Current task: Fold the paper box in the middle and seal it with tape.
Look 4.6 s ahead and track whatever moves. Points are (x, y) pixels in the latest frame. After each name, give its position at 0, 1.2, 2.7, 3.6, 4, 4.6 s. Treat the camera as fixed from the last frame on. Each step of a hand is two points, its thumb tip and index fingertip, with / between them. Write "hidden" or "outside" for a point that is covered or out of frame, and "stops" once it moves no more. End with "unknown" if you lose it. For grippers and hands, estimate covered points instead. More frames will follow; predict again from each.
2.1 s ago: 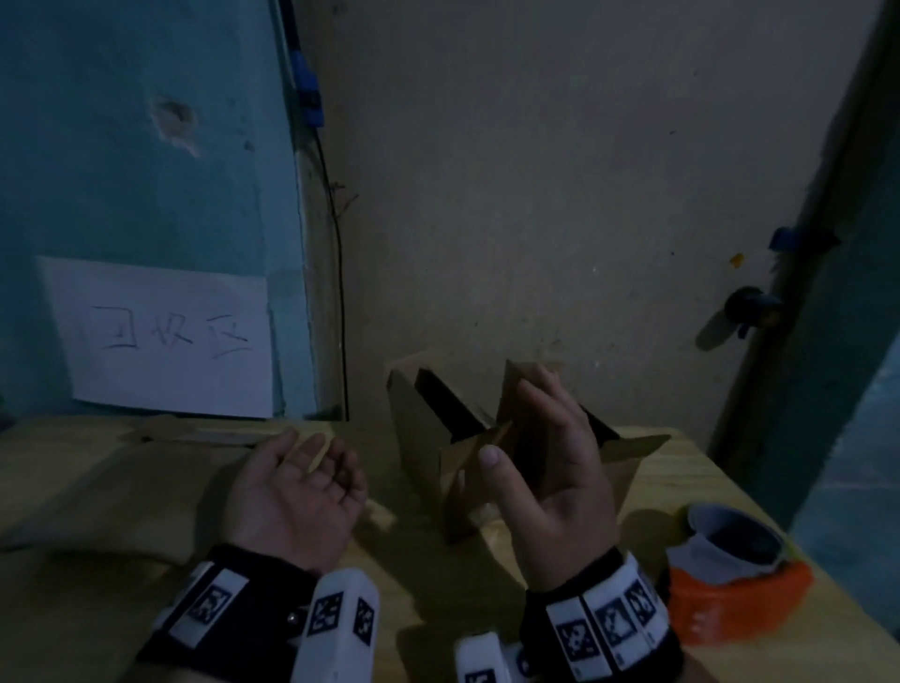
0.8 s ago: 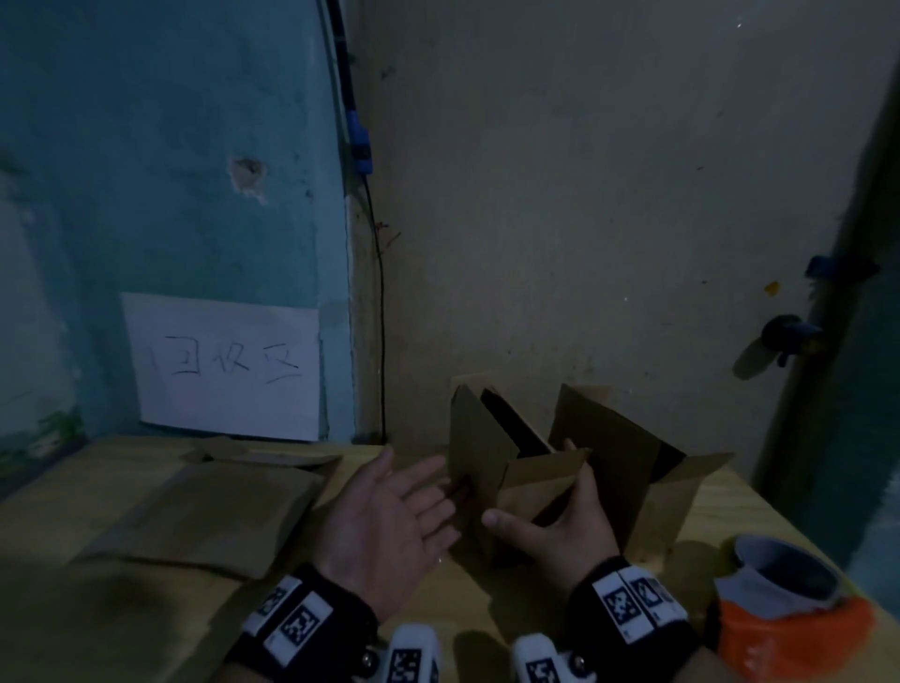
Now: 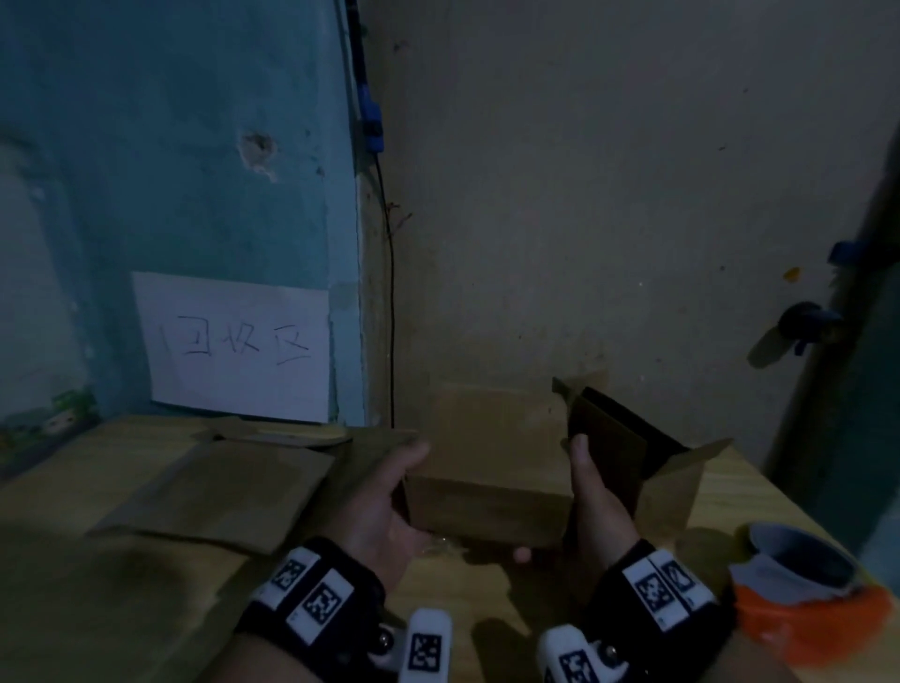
small brown cardboard box: (489, 472) (445, 449) (449, 452) (457, 430) (438, 422) (480, 433)
strip of clear tape: hidden hidden hidden (528, 463) (466, 502) (517, 478)
left hand: (429, 437)/(441, 444) (384, 433)/(407, 437) (391, 434)/(404, 437) (422, 452)/(431, 435) (416, 434)/(442, 447) (440, 449)/(452, 447)
right hand: (570, 433)/(523, 454) (527, 471)/(522, 471) (528, 474)/(523, 472) (548, 459)/(547, 452) (481, 528)/(481, 525) (521, 477)/(546, 456)

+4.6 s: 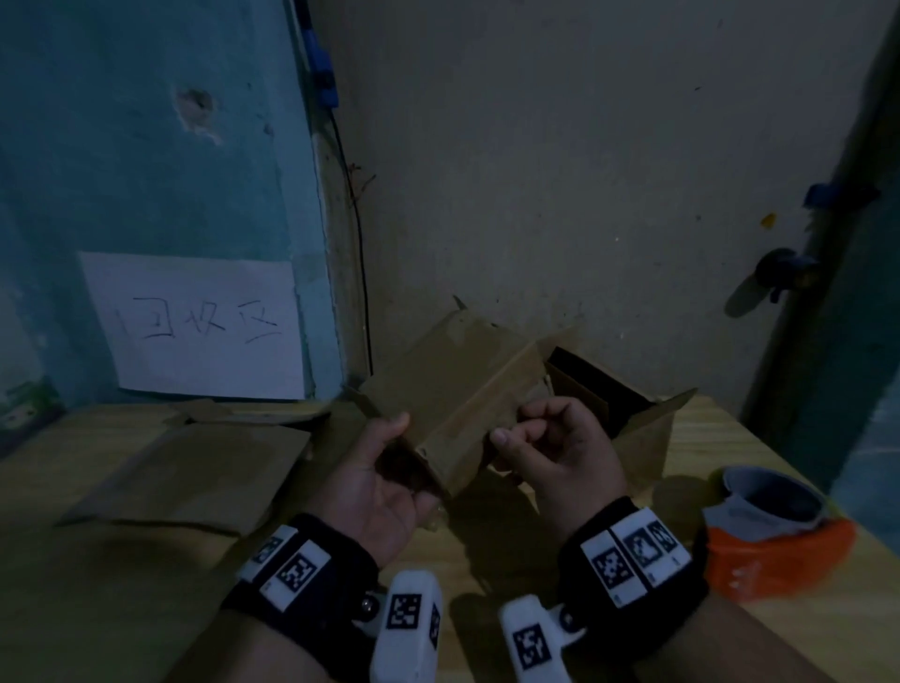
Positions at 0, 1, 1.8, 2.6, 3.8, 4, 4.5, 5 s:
small brown cardboard box: (453, 397) (418, 393) (435, 392) (446, 390) (478, 384) stops
strip of clear tape: (492, 439) (468, 443) (444, 466) hidden (442, 460) (440, 467) (385, 436) (380, 408)
left hand: (411, 416)/(426, 414) (399, 408)/(412, 420) (415, 414)/(440, 434) (428, 417)/(422, 416) (396, 392)/(391, 419) (447, 429)/(412, 443) (371, 426)/(364, 430) (370, 408)/(368, 403)
right hand: (496, 438)/(521, 416) (481, 455)/(492, 431) (459, 481)/(458, 463) (467, 465)/(566, 355) (517, 404)/(541, 383) (516, 411)/(541, 386) (527, 397)/(534, 391) (519, 405)/(530, 395)

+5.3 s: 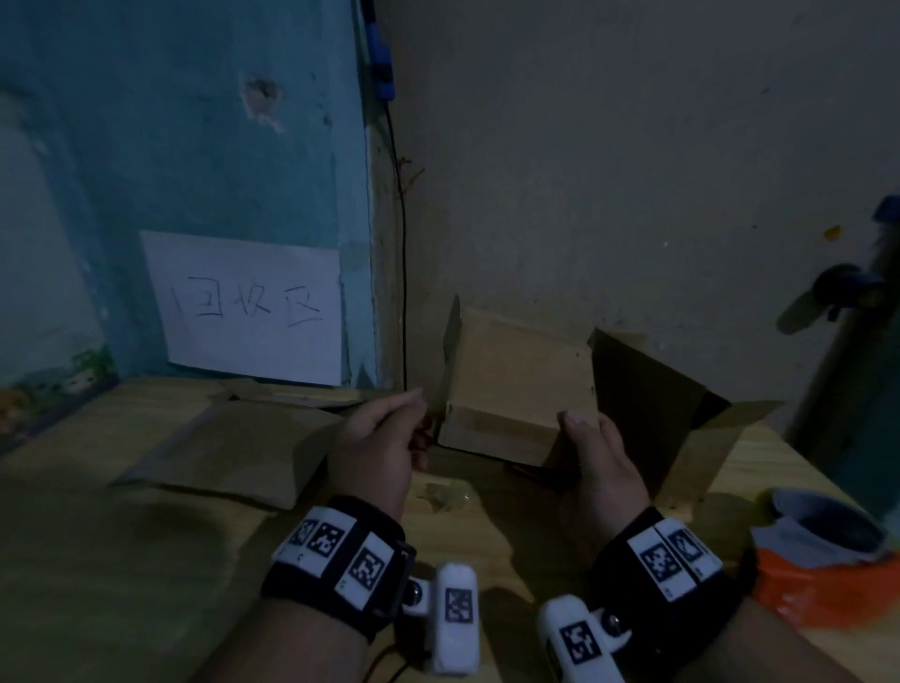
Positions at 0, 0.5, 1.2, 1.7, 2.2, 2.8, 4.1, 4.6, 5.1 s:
small brown cardboard box: (517, 387) (519, 388) (514, 390) (528, 389) (522, 402) (516, 401) (528, 391) (517, 388) (492, 402)
strip of clear tape: (430, 400) (417, 401) (391, 401) (433, 388) (435, 407) (388, 394) hidden hidden hidden
left hand: (419, 394)/(423, 391) (407, 396)/(408, 390) (372, 390)/(374, 382) (426, 368)/(438, 389) (436, 410)/(429, 418) (384, 390)/(369, 394) (429, 398)/(424, 377) (475, 414)/(448, 378) (459, 432)/(424, 386)
right hand: (558, 409)/(566, 397) (568, 408)/(576, 394) (565, 407)/(574, 394) (578, 407)/(584, 397) (579, 409)/(581, 393) (570, 417)/(581, 399) (589, 391)/(574, 398) (578, 424)/(557, 416) (559, 422)/(543, 411)

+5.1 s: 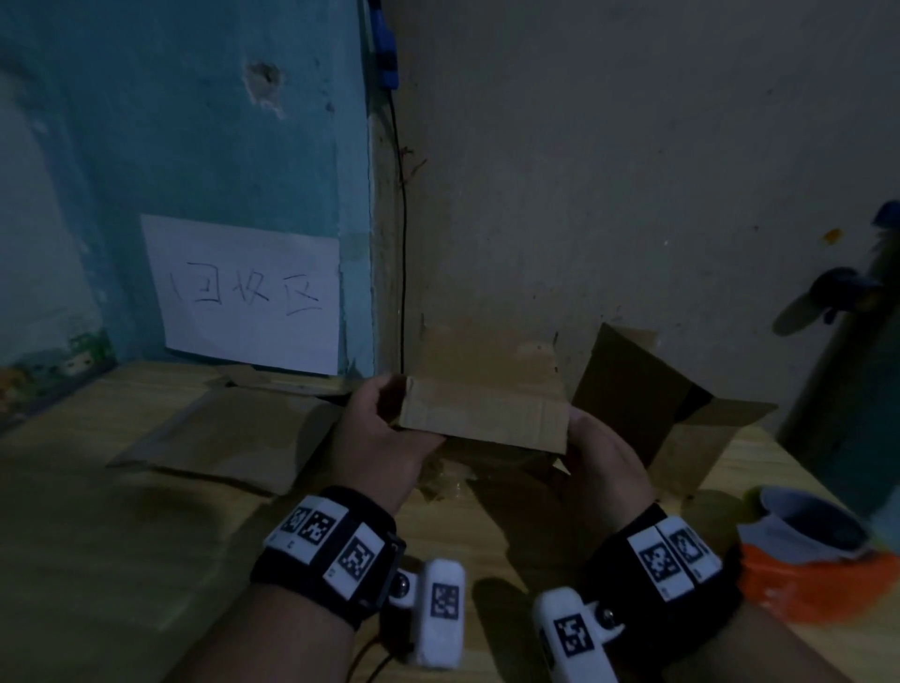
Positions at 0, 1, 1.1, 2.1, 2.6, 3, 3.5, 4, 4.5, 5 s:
small brown cardboard box: (487, 394) (479, 396) (474, 397) (519, 408) (476, 421) (498, 438) (511, 428) (478, 437) stops
left hand: (453, 423)/(419, 377) (453, 427)/(436, 395) (455, 433)/(436, 395) (439, 367)/(445, 383) (391, 354)/(442, 375) (431, 362)/(456, 389) (446, 393)/(460, 406) (404, 357)/(445, 384) (416, 413)/(437, 410) (422, 387)/(445, 399)
right hand: (552, 416)/(536, 404) (544, 423)/(559, 383) (540, 423)/(559, 382) (564, 419)/(568, 399) (611, 389)/(538, 397) (551, 414)/(532, 409) (567, 396)/(545, 410) (538, 423)/(558, 399) (570, 404)/(564, 413) (571, 414)/(566, 420)

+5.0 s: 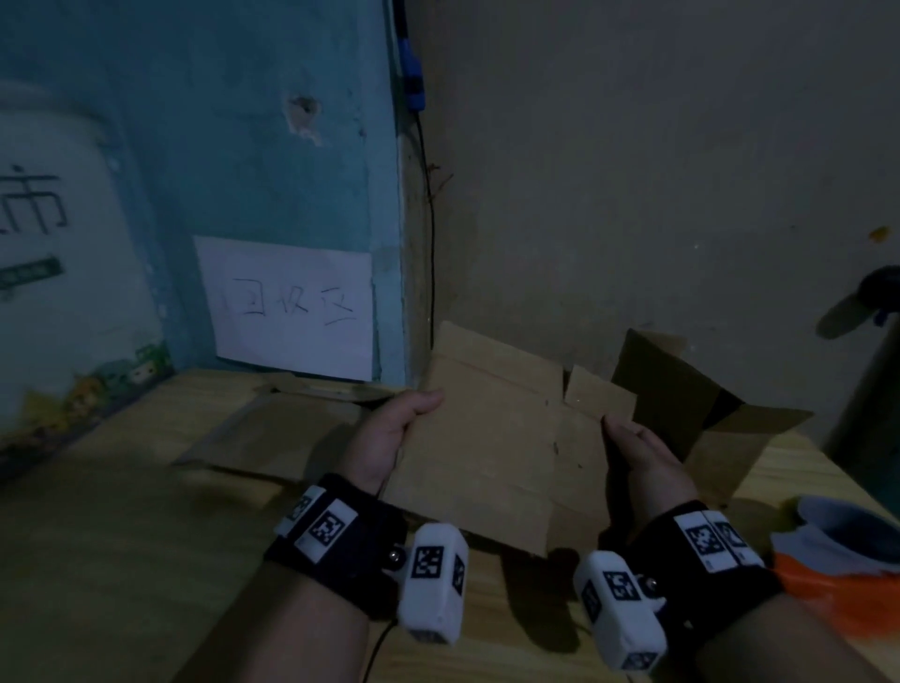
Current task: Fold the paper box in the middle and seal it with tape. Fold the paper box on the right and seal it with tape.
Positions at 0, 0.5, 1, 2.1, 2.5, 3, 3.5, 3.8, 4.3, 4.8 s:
small brown cardboard box: (506, 444) (424, 398) (284, 389) (285, 407) stops
small brown cardboard box: (696, 414) (696, 414) (696, 414) (696, 414) (696, 414) (682, 418) (636, 386) (566, 384) (539, 381) (552, 394)
left hand: (453, 394)/(475, 406) (310, 392)/(336, 371) (235, 423)/(239, 404) (367, 371)/(368, 386) (467, 372)/(478, 389) (438, 370)/(456, 386) (413, 371)/(437, 380) (415, 369)/(434, 372) (466, 365)/(485, 377) (458, 379)/(463, 374)
right hand: (599, 421)/(593, 427) (538, 396)/(569, 362) (379, 388)/(371, 396) (597, 362)/(552, 372) (733, 396)/(726, 416) (679, 399)/(845, 388) (655, 376)/(784, 378) (633, 375)/(630, 408) (604, 382)/(597, 397) (607, 391)/(573, 419)

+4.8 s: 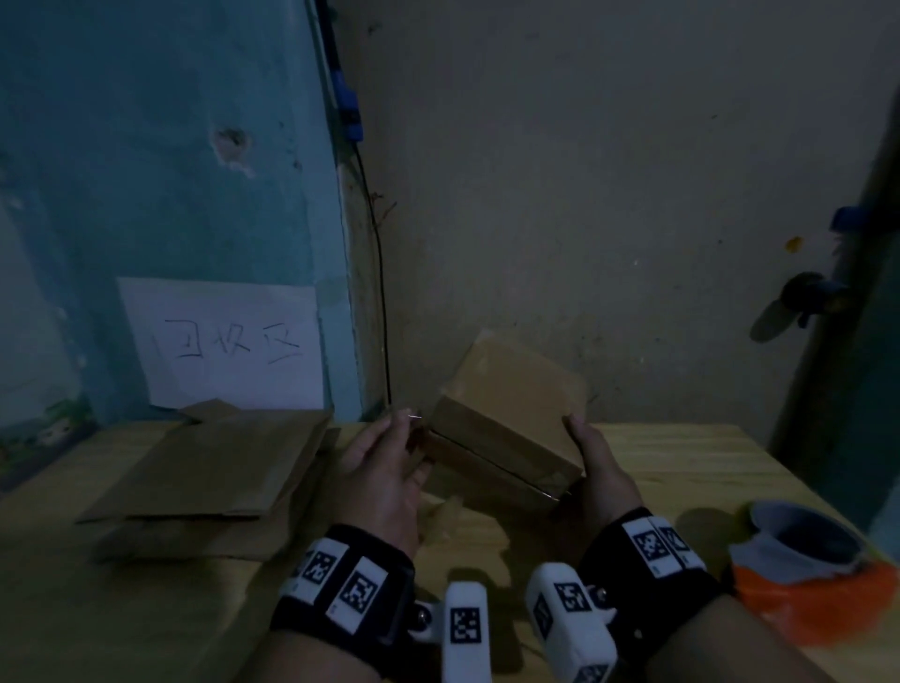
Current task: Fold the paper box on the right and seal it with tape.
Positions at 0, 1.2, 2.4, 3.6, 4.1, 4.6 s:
small brown cardboard box: (506, 420) (521, 422) (439, 404) (415, 402) (408, 404) (417, 404)
strip of clear tape: (485, 462) (489, 445) (484, 445) (483, 482) (505, 465) (543, 433)
left hand: (404, 415)/(410, 408) (426, 411)/(420, 404) (409, 400)/(430, 406) (402, 402)/(376, 416) (400, 421)/(411, 424) (402, 422)/(417, 421)
right hand: (558, 414)/(529, 444) (573, 408)/(535, 443) (525, 431)/(518, 470) (502, 478)/(520, 488) (517, 455)/(503, 466) (562, 424)/(540, 431)

